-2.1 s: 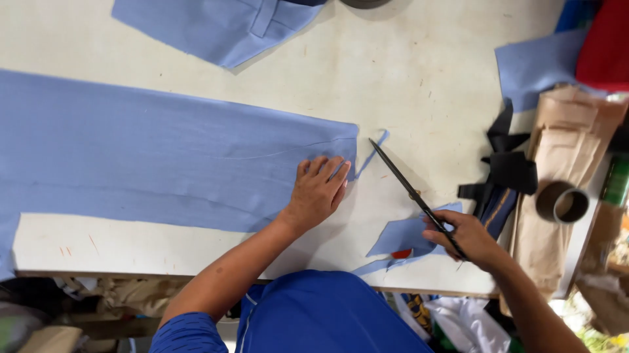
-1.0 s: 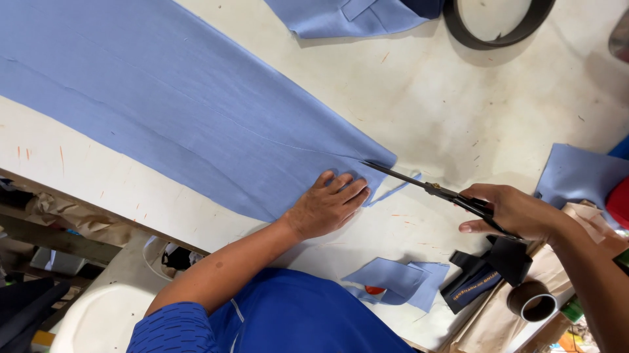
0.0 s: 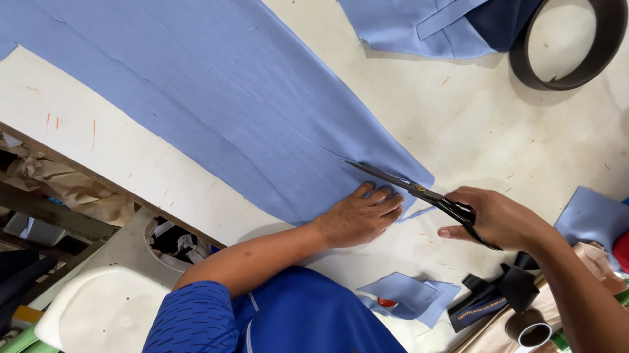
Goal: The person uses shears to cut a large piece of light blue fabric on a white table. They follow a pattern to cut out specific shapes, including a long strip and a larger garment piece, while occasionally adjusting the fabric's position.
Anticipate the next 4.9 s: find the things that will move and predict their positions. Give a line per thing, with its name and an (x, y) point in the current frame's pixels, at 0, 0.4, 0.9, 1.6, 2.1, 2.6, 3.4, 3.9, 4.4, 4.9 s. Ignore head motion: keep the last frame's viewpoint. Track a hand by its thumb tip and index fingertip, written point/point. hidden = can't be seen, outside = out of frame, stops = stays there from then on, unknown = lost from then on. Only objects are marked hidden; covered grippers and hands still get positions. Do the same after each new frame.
black-handled tailor's shears: (423, 192) (405, 185) (389, 182) (363, 178) (341, 165) (312, 144) (272, 111) (227, 77) (183, 43) (150, 13)
left hand: (387, 220)/(397, 209) (388, 223)/(396, 210) (355, 236)/(352, 225) (301, 199)/(298, 195) (298, 197)/(299, 192) (297, 196)/(295, 192) (298, 199)/(295, 197) (298, 199)/(291, 199) stops
right hand: (438, 231)/(444, 212) (417, 226)/(427, 206) (408, 231)/(411, 204) (374, 223)/(384, 203) (348, 206)/(359, 192) (319, 183)/(329, 174) (271, 151)/(290, 141) (222, 116)/(251, 116) (182, 84)/(207, 89) (154, 54)/(179, 61)

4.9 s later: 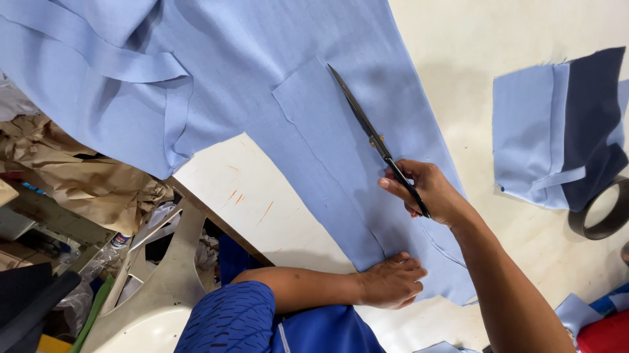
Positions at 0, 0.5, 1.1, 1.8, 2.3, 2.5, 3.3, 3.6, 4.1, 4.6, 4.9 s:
black-handled tailor's shears: (378, 144) (371, 128) (440, 323) (409, 341) (408, 338) (409, 337) (407, 327) (408, 322) (403, 311) (399, 293) (392, 278)
left hand: (416, 291)/(406, 288) (416, 288)/(405, 289) (380, 295)/(386, 292) (392, 308)/(393, 312) (392, 303)/(394, 314) (392, 304)/(395, 315) (392, 305)/(394, 318) (389, 308)/(393, 319) (390, 307)/(392, 309) (388, 307)/(391, 309) (389, 323)/(388, 316)
right hand: (380, 182)/(388, 185) (372, 166)/(383, 175) outside/(429, 348) outside outside outside outside/(406, 352) outside/(401, 341) (402, 341)/(397, 328) (400, 325)/(396, 314) (393, 308)/(392, 303)

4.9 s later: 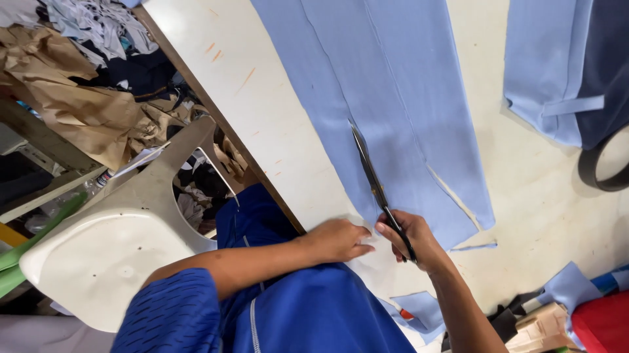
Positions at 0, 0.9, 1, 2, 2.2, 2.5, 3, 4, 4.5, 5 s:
black-handled tailor's shears: (379, 195) (363, 143) (360, 137) (334, 77) (331, 66) (323, 51) (304, 20) (212, 6) outside outside
left hand: (370, 240)/(369, 237) (347, 187)/(346, 180) (347, 187)/(344, 180) (343, 184)/(337, 183) (343, 185)/(338, 184) (341, 192)/(341, 186) (301, 161)/(316, 166) outside outside outside
right hand: (376, 225)/(376, 225) (362, 180)/(364, 179) (359, 175)/(361, 176) (330, 112)/(336, 121) (324, 100)/(332, 110) (315, 85)/(327, 100) (293, 56)/(309, 75) (177, 30)/(180, 38) outside outside

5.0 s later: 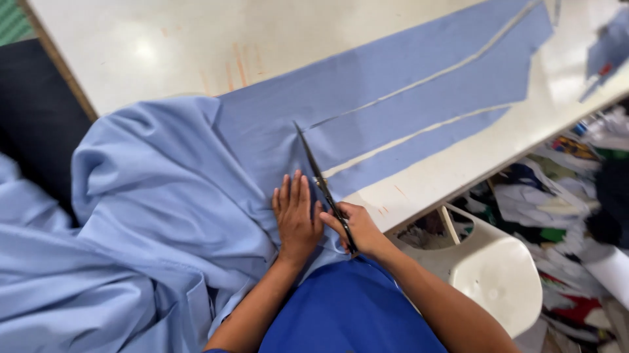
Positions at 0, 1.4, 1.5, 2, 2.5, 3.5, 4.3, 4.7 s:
black-handled tailor's shears: (324, 188) (302, 123) (310, 134) (389, 268) (353, 233) (560, 123) (563, 84) (563, 84)
light blue fabric pattern template: (442, 98) (442, 98) (442, 98) (442, 98) (442, 98) (442, 98) (442, 98) (491, 83)
long tapered light blue strip: hidden (410, 66) (409, 70) (393, 63) stops
left hand: (320, 203)/(305, 178) (316, 202)/(307, 177) (307, 198)/(296, 173) (304, 205)/(287, 180) (293, 202)/(282, 179) (316, 148)/(313, 145) (380, 145)/(365, 119) (376, 152)/(360, 131)
right hand: (322, 215)/(327, 218) (299, 145)/(305, 162) (314, 164)/(321, 179) (399, 301)/(401, 300) (359, 262)/(372, 269) (551, 147)/(569, 134) (537, 34)/(539, 32) (539, 36)/(545, 34)

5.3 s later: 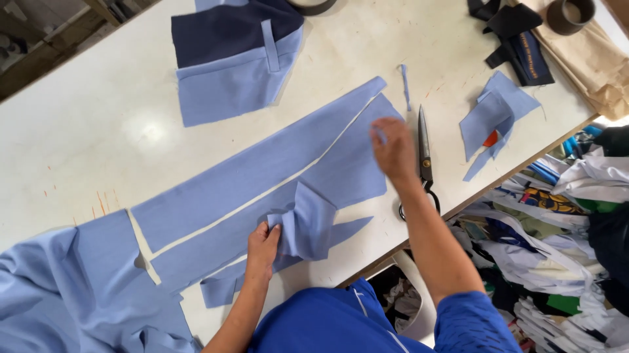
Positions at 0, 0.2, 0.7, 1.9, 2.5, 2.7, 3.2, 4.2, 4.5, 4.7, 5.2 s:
black-handled tailor's shears: (426, 167) (426, 167) (426, 167) (426, 167) (426, 167) (426, 167) (426, 168) (425, 197) (421, 198) (416, 198) (411, 200)
light blue fabric pattern template: (305, 224) (300, 221) (301, 220) (486, 277) (452, 240) hidden hidden hidden hidden hidden hidden
shaped light blue garment panel: (285, 199) (284, 196) (286, 195) (294, 197) (297, 192) (294, 192) (284, 203) (288, 195) stops
left hand: (276, 227)/(279, 228) (271, 229)/(273, 224) (276, 230)/(280, 225) (196, 258)/(190, 248) (195, 271)/(192, 268) (178, 264)/(172, 261) (265, 244)/(262, 231) (368, 214)/(373, 211) stops
right hand: (371, 135)/(371, 129) (386, 123)/(391, 123) (388, 131)/(388, 133) (517, 267)/(518, 275) (470, 228)/(487, 218) (412, 209)/(425, 190) (422, 206)/(432, 182) (457, 202)/(444, 201) (455, 199)/(441, 198) (453, 198)/(440, 197) (451, 196)/(439, 194)

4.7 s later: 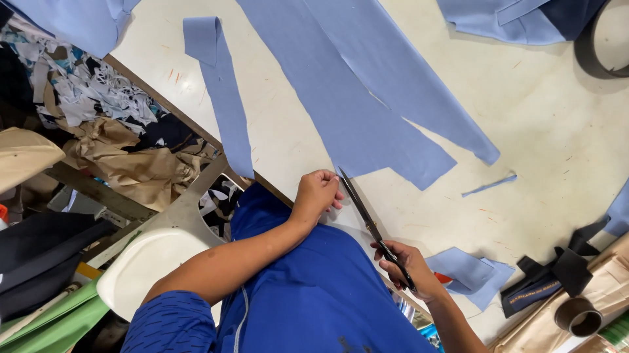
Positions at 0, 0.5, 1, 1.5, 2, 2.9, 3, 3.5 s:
black-handled tailor's shears: (372, 228) (372, 224) (371, 222) (362, 211) (391, 252) (567, 259) outside outside
shaped light blue garment panel: (326, 83) (328, 87) (330, 91) (330, 91) (330, 88) (302, 100) (298, 91) (281, 140)
navy and light blue garment piece: (511, 20) (511, 20) (511, 20) (511, 20) (511, 20) (511, 20) (511, 20) outside
left hand: (335, 181)/(341, 186) (337, 177)/(341, 183) (336, 175)/(341, 184) (338, 175)/(338, 184) (260, 155)/(259, 132) (347, 157)/(346, 151) (331, 145)/(330, 138) (297, 194)/(316, 196)
right hand: (378, 262)/(371, 248) (380, 260)/(374, 247) (377, 256)/(376, 249) (370, 245)/(368, 238) (407, 289)/(406, 275) (478, 212)/(493, 202) (481, 165)/(492, 150) (481, 35)/(484, 26)

